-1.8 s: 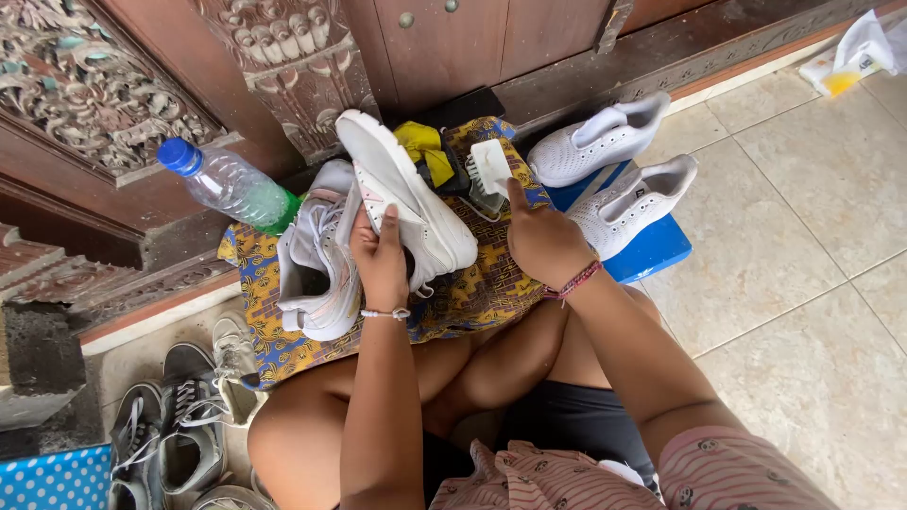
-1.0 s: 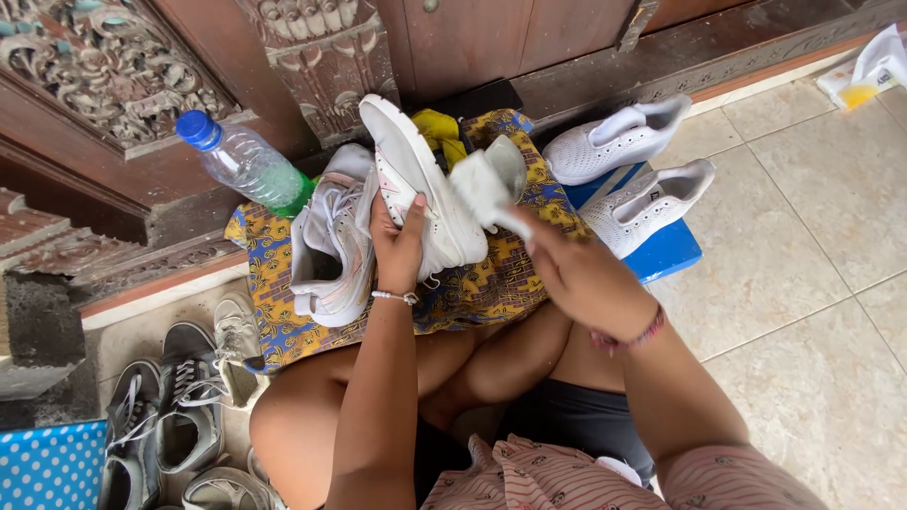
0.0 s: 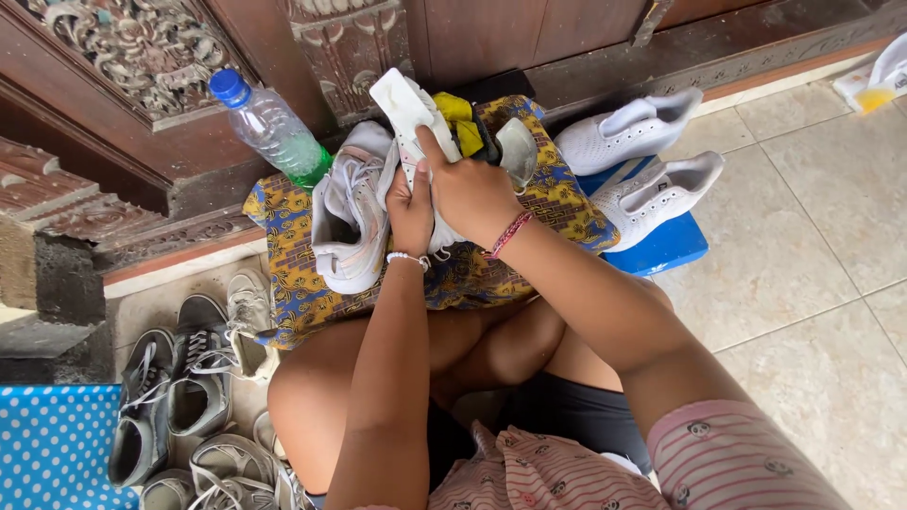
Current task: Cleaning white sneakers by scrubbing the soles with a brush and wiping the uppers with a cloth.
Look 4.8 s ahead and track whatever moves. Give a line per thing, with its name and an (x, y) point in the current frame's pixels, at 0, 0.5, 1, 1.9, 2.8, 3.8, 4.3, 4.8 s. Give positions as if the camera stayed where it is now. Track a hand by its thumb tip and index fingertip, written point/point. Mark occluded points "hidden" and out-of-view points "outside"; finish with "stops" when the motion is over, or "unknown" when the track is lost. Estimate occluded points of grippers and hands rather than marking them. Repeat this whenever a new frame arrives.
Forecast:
white sneaker with pink accents, unlaced: (418, 173) (422, 175) (426, 156) (432, 172) (426, 176) (418, 163) (432, 163) (415, 166)
white scrubbing brush: (408, 111) (414, 114) (449, 201) (428, 97) (434, 134) (428, 165) (424, 163) (402, 107)
left hand: (418, 158)/(427, 147) (418, 162)/(427, 152) (421, 171)/(433, 188) (420, 170)/(434, 178) (428, 173)/(428, 162) (423, 179)/(433, 173) (422, 188)/(434, 205) (424, 166)/(433, 162)
right hand: (436, 176)/(425, 132) (453, 183)/(437, 133) (496, 252)/(474, 204) (465, 151)/(452, 111) (473, 198)/(460, 156) (467, 223)/(452, 180) (465, 225)/(442, 180) (442, 178)/(422, 129)

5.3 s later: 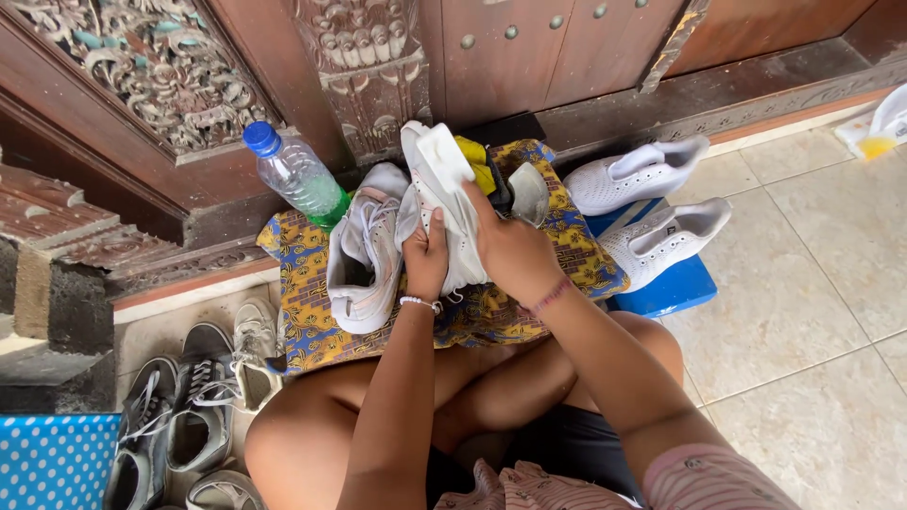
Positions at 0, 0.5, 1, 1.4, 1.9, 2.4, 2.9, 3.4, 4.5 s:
white scrubbing brush: (449, 162) (469, 218) (447, 190) (430, 133) (453, 181) (464, 231) (436, 189) (432, 151) (470, 179)
left hand: (437, 212)/(448, 209) (436, 213)/(447, 210) (440, 222)/(438, 215) (446, 214)/(427, 197) (444, 214)/(435, 199) (434, 215)/(438, 196) (430, 202)/(450, 221) (439, 219)/(433, 203) (442, 222)/(439, 211)
right hand: (486, 226)/(472, 181) (509, 279)/(492, 230) (482, 253)/(466, 207) (454, 207)/(448, 153) (484, 251)/(472, 202) (504, 291)/(488, 243) (473, 255)/(453, 209) (467, 216)/(446, 171) (508, 251)/(486, 204)

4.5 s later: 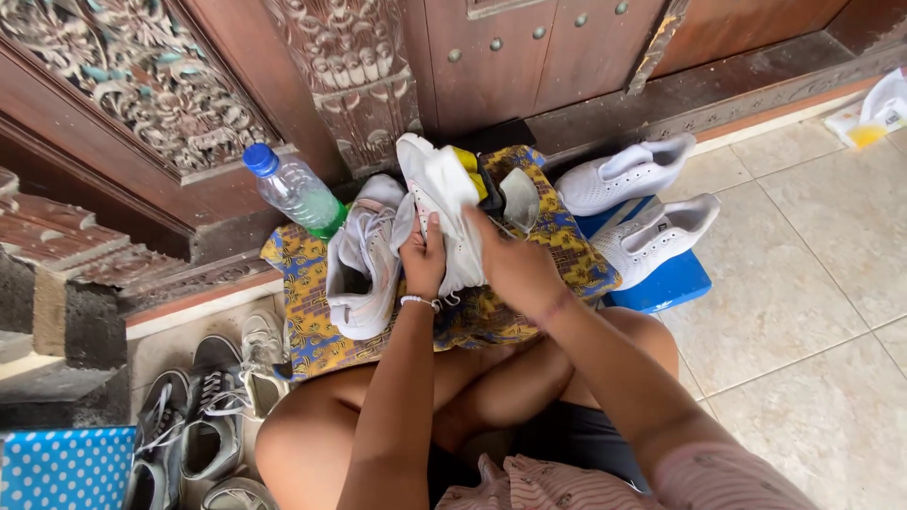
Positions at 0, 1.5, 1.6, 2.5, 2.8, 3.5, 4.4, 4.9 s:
white scrubbing brush: (455, 184) (470, 200) (471, 196) (433, 156) (453, 198) (520, 194) (442, 169) (425, 171)
left hand: (435, 226)/(432, 215) (478, 218)/(402, 180) (472, 216)/(408, 177) (448, 237)/(405, 194) (441, 235)/(401, 196) stops
right hand: (495, 250)/(472, 206) (510, 249)/(490, 214) (509, 245)/(491, 210) (464, 176)/(447, 155) (491, 234)/(467, 204) (534, 239)/(532, 208) (469, 199)/(448, 176) (449, 191)/(435, 175)

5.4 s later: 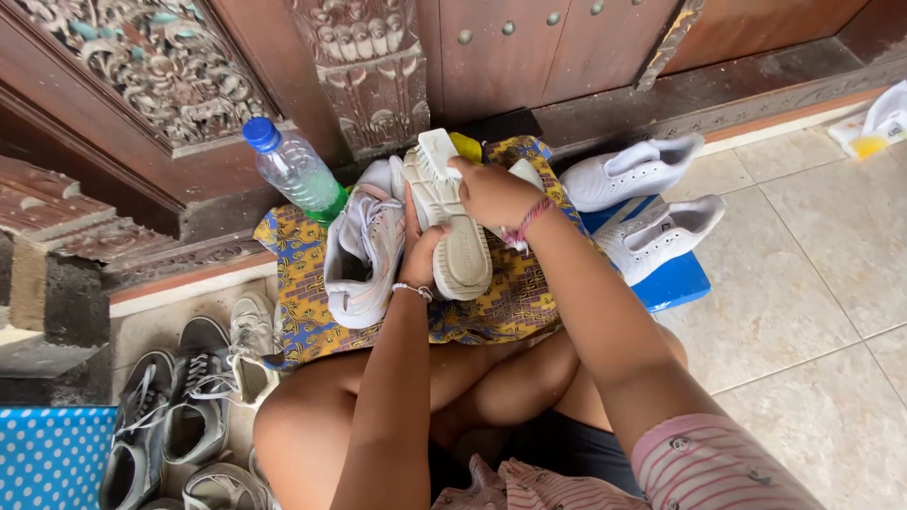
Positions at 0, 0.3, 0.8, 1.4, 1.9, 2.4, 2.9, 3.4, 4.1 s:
white scrubbing brush: (442, 157) (459, 199) (438, 173) (447, 183) (434, 153) (435, 149) (437, 149) (467, 183) (444, 185)
left hand: (438, 225)/(400, 185) (437, 225)/(400, 184) (438, 224)/(402, 183) (437, 225)/(400, 186) (441, 225)/(401, 182) (440, 223)/(401, 181) (445, 225)/(404, 180) (451, 239)/(407, 192) (448, 238)/(413, 199)
right hand: (467, 183)/(455, 158) (491, 230)/(472, 205) (469, 207)/(451, 185) (478, 222)/(460, 195) (463, 196)/(450, 173) (446, 192)/(446, 161) (464, 175)/(455, 154) (508, 217)/(489, 198) (484, 212)/(461, 186)

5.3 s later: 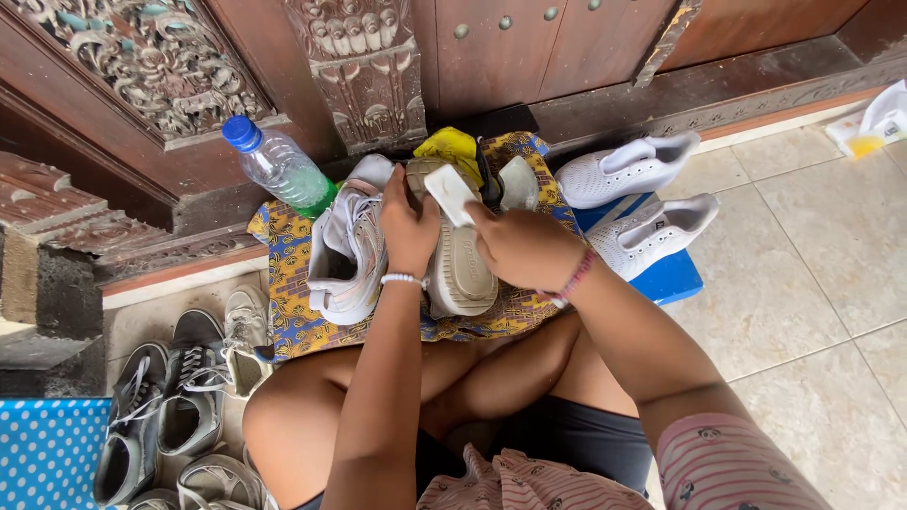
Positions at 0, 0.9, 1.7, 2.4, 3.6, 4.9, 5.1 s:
white sneaker with pink accents, unlaced: (455, 241) (451, 238) (448, 233) (453, 237) (423, 235) (431, 225) (418, 215)
white scrubbing brush: (453, 197) (467, 195) (466, 260) (470, 165) hidden hidden hidden
yellow and dark grey cloth: (452, 149) (452, 149) (452, 149) (452, 149) (441, 150) (475, 197) (422, 217)
left hand: (426, 201)/(399, 166) (429, 200)/(400, 171) (425, 201)/(401, 171) (432, 233)/(415, 213) (418, 234)/(402, 222) (424, 231)/(413, 197) (422, 233)/(414, 201)
right hand: (483, 235)/(472, 211) (499, 244)/(484, 210) (512, 300)/(486, 265) (484, 207)/(485, 174) (449, 177)/(457, 134) (510, 169)/(514, 149) (408, 268)/(396, 235)

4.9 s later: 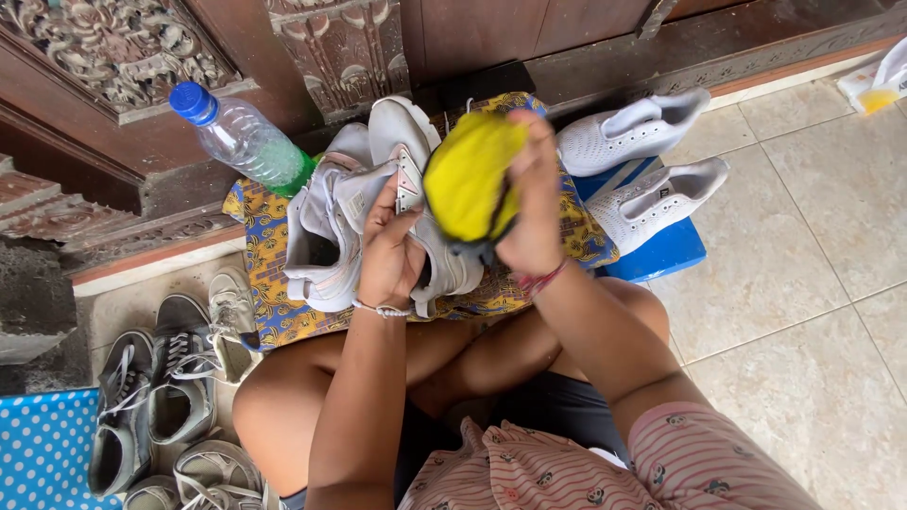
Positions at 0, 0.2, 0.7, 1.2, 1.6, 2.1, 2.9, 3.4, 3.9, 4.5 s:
white sneaker with pink accents, unlaced: (422, 203) (407, 192) (423, 228) (422, 219) (422, 211) (424, 212) (417, 206) (395, 174) (402, 187) (412, 213)
yellow and dark grey cloth: (472, 178) (408, 204) (376, 120) (404, 112) (430, 197) (461, 127) (399, 241) (454, 98) (389, 183) (412, 160)
left hand: (414, 210)/(401, 171) (412, 212)/(402, 175) (412, 214)/(392, 172) (418, 213)/(405, 173) (349, 222)/(391, 188) (408, 223)/(400, 205) (409, 224)/(391, 194) (413, 206)/(398, 165) (435, 202)/(439, 179) (464, 291)/(388, 252)
right hand: (510, 140)/(513, 115) (397, 254)/(381, 219) (395, 140)/(358, 120) (425, 147)/(398, 111) (448, 221)/(419, 203) (460, 118)/(483, 83) (401, 253)/(374, 236) (464, 65)/(470, 48) (400, 188)/(365, 171) (412, 163)/(411, 138)

